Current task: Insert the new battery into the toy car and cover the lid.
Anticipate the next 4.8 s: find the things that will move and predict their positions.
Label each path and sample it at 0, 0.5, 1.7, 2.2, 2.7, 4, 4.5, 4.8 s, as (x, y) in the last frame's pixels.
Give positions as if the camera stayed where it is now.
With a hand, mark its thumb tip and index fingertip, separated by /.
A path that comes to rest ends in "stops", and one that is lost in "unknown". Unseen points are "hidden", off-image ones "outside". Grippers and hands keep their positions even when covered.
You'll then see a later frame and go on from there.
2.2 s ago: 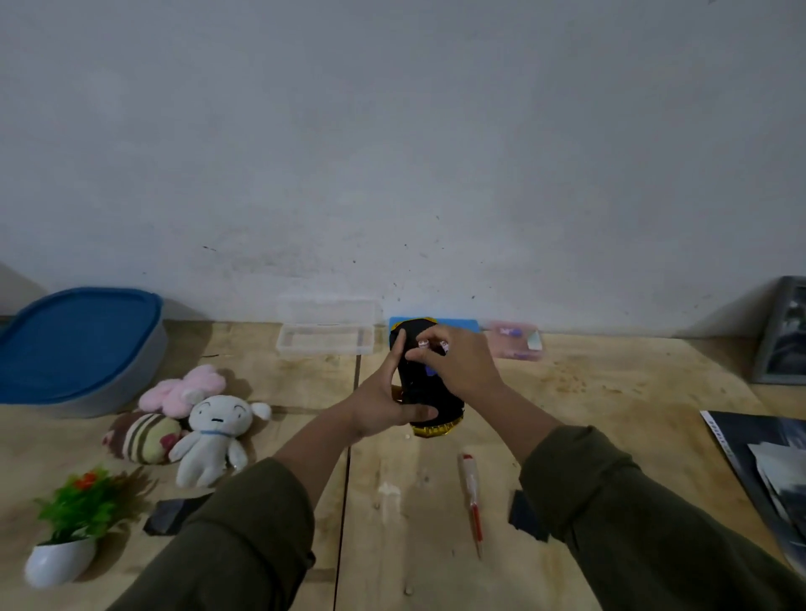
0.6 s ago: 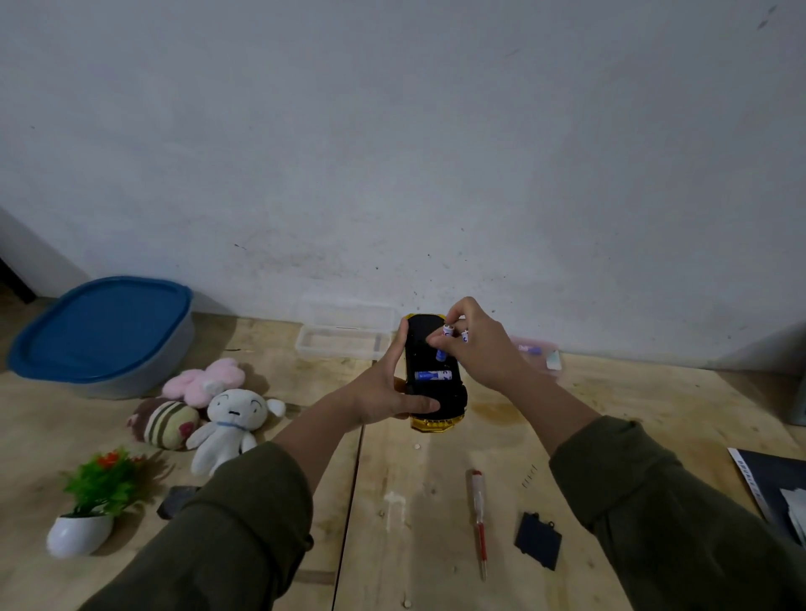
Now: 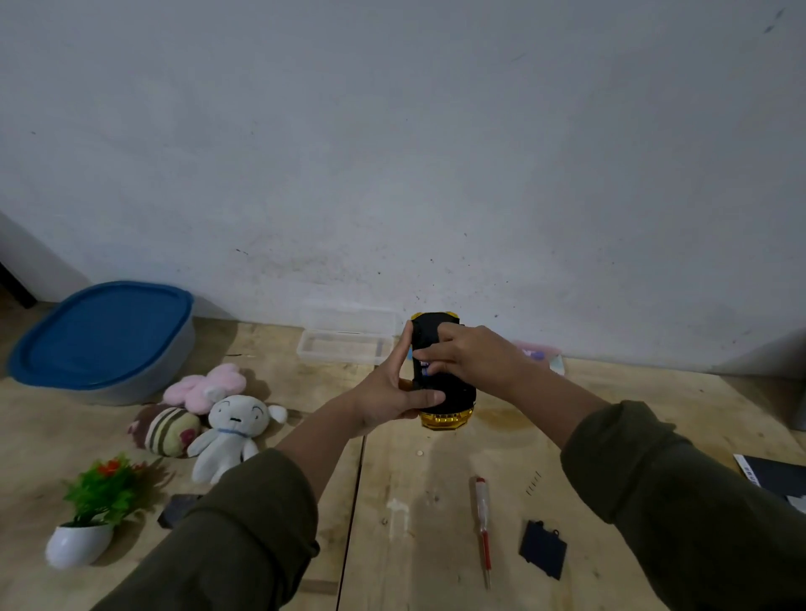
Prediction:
yellow toy car: (442, 377) (437, 366) (438, 356) (443, 392) (504, 446) (506, 485) stops
blue AA battery: (436, 375) (436, 368) (434, 363) (436, 399) (502, 454) hidden hidden hidden
blue AA battery: (426, 367) (433, 357) hidden (439, 388) (500, 441) hidden hidden hidden
blue AA battery: (465, 324) (462, 309) (437, 339) (443, 377) (500, 430) hidden hidden hidden
black battery cover: (543, 549) (543, 549) (543, 549) (543, 549) (543, 549) (511, 482) stops
left hand: (443, 396)/(413, 320) (443, 398)/(410, 314) (440, 394)/(412, 307) (439, 434)/(426, 339) (504, 495)/(483, 394) (512, 530)/(481, 428) (512, 528)/(491, 425) (516, 528)/(494, 425)
right hand: (424, 361)/(412, 348) (455, 313)/(443, 300) (417, 342)/(462, 296) (440, 400)/(475, 331) (506, 428)/(539, 385) (509, 469)/(491, 428) (509, 461)/(486, 421) (510, 462)/(485, 419)

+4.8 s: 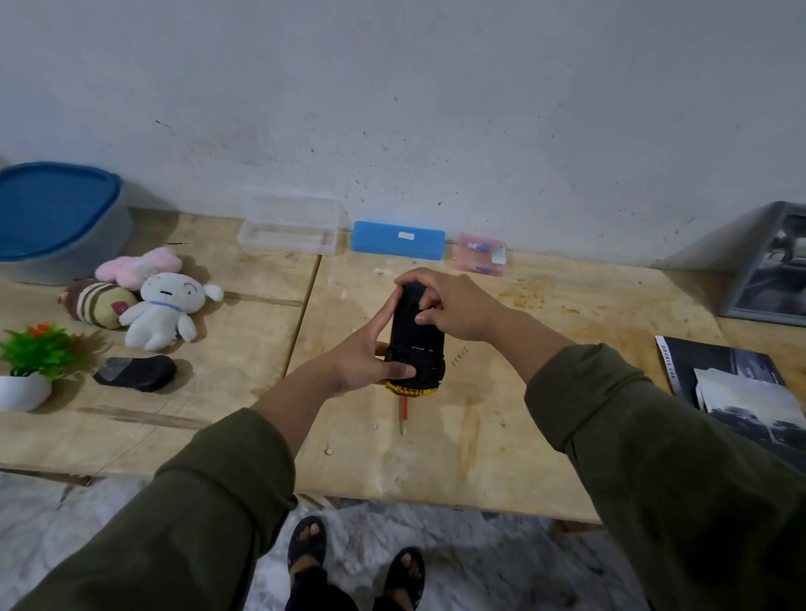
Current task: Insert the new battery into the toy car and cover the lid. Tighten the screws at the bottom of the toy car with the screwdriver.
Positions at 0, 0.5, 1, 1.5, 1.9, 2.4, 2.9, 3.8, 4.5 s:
yellow toy car: (416, 339) (414, 336) (406, 318) (411, 318) (405, 320) (386, 332) (332, 331) (339, 309) (341, 302)
black battery cover: (417, 330) (413, 329) (403, 317) (409, 317) (404, 317) (386, 330) (331, 326) (335, 303) (337, 296)
red and clear screwdriver: (404, 409) (404, 409) (404, 409) (404, 409) (404, 409) (404, 409) (408, 347) (388, 260) (344, 226)
left hand: (417, 373)/(406, 286) (417, 369)/(401, 282) (411, 352)/(385, 270) (411, 359)/(392, 272) (401, 320)/(384, 265) (378, 334)/(381, 294) (324, 329)/(330, 293) (332, 309)/(341, 272) (334, 297)/(343, 264)
right hand: (417, 317)/(397, 281) (414, 313)/(392, 273) (405, 301)/(390, 245) (398, 301)/(449, 242) (402, 297)/(449, 245) (410, 286)/(440, 270) (406, 338)/(419, 302) (398, 253)/(417, 222) (347, 209)/(344, 187)

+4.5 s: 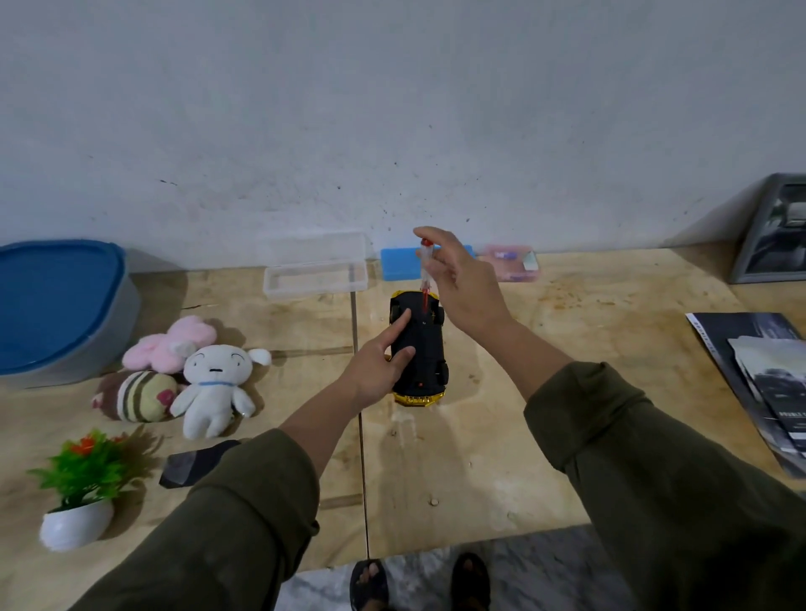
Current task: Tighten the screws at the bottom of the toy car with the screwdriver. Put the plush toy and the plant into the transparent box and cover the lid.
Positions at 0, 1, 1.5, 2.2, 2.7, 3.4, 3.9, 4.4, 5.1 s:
yellow toy car: (418, 348) (417, 338) (417, 336) (422, 341) (422, 338) (436, 347) (412, 395) (417, 410) hidden
red and clear screwdriver: (427, 275) (422, 269) (425, 275) (424, 283) (478, 245) (506, 309) (485, 384) (448, 348) (307, 248)
left hand: (413, 345)/(409, 307) (411, 340)/(405, 298) (409, 339)/(408, 295) (414, 345)/(411, 302) (418, 344)/(407, 288) (450, 344)/(381, 311) (461, 411)/(379, 377) (438, 408)/(356, 355) (283, 282)/(266, 224)
right hand: (427, 257)/(417, 233) (423, 252)/(411, 229) (412, 259)/(426, 241) (415, 271)/(432, 260) (452, 226)/(451, 241) (430, 306)/(460, 245) (440, 382)/(430, 360) (409, 351)/(416, 333) (278, 287)/(287, 276)

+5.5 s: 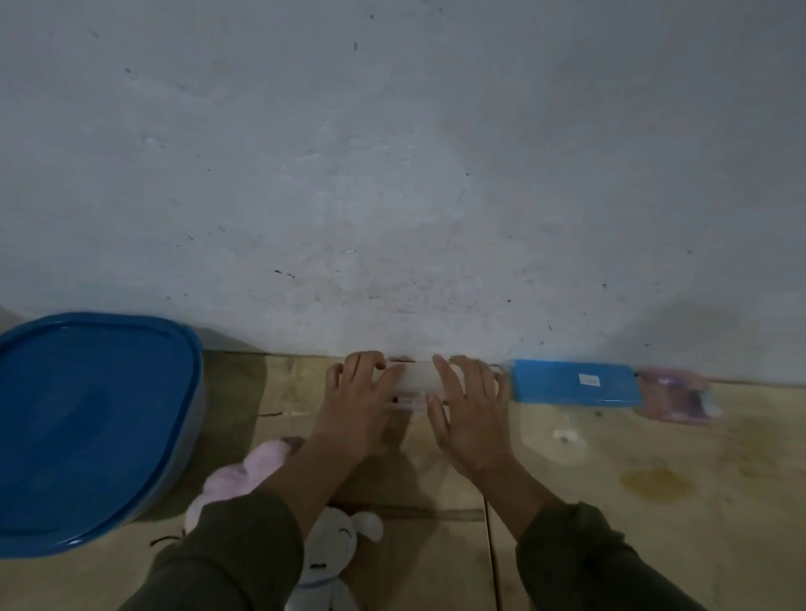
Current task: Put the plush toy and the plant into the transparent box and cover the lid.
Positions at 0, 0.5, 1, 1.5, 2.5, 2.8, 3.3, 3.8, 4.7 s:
blue container lid: (86, 431) (86, 431) (86, 431) (86, 431) outside outside outside outside outside
white dog plush: (327, 561) (327, 561) (327, 561) (327, 561) (327, 561) (327, 561) (327, 561) (327, 561) (297, 571)
pink flower plush: (236, 481) (236, 481) (236, 481) (236, 481) (236, 481) (236, 481) (236, 481) (236, 481) (260, 487)
brown striped bee plush: (197, 586) (197, 586) (197, 586) (197, 586) (197, 586) (197, 586) (197, 586) (197, 586) (245, 571)
left hand: (395, 408)/(402, 353) (400, 421)/(400, 372) (202, 514)/(174, 417) (28, 544)/(17, 446) outside outside outside outside outside/(268, 462)
right hand: (428, 389)/(437, 362) (428, 421)/(449, 393) (317, 461)/(314, 387) (92, 545)/(91, 471) outside outside outside outside outside/(288, 472)

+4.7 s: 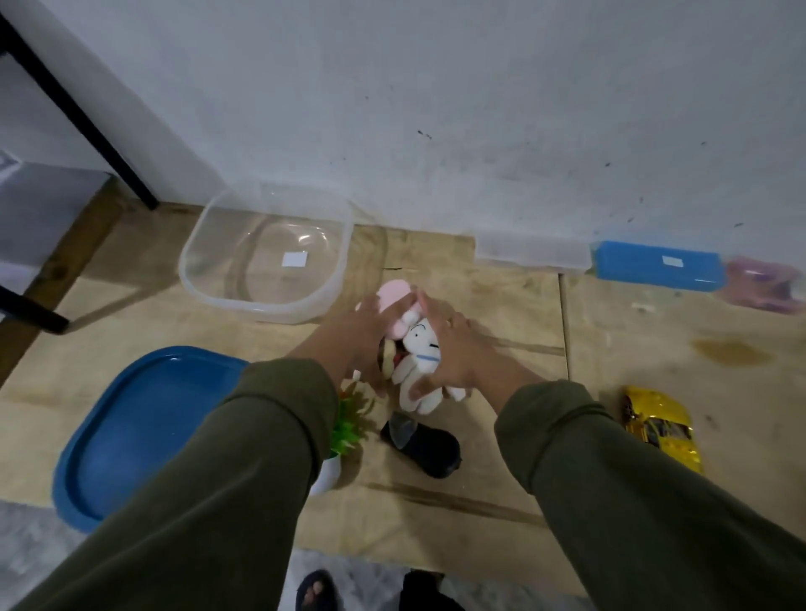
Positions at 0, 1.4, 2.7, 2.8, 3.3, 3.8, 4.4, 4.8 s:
white dog plush: (422, 360) (311, 256) (318, 243) stops
pink flower plush: (397, 302) (278, 212) (266, 212) stops
brown striped bee plush: (388, 353) (273, 266) (229, 267) stops
small plant in white pot: (340, 435) (340, 435) (327, 424) (318, 409) (192, 192) (252, 226) (246, 251) (227, 274)
black and gray sock: (422, 445) (422, 445) (413, 431) (415, 417) (328, 182) (285, 230) (300, 280) (290, 281)
left hand: (381, 398)/(398, 293) (284, 239)/(285, 210) (330, 455)/(333, 404) (325, 438)/(326, 393) (232, 232)/(205, 172) (270, 257)/(264, 207) (268, 261)/(266, 216) (180, 336)/(166, 296)
right hand: (409, 396)/(421, 286) (308, 230)/(319, 210) (411, 462)/(426, 413) (413, 443)/(437, 401) (309, 219)/(346, 149) (269, 242)/(289, 201) (304, 267)/(305, 237) (244, 348)/(252, 298)

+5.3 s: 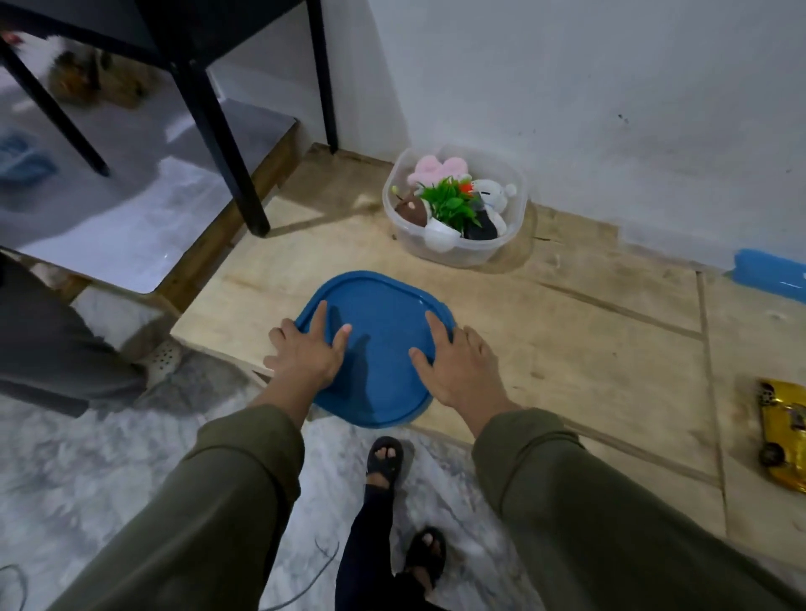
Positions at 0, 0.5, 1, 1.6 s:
blue container lid: (374, 348) (399, 274) (457, 196) (457, 199)
left hand: (346, 324)/(319, 301) (339, 238)/(313, 226) (420, 162)/(392, 153) (442, 181)/(430, 151)
right hand: (415, 346)/(434, 310) (435, 260)/(464, 218) (490, 181)/(514, 159) (481, 180)/(504, 159)

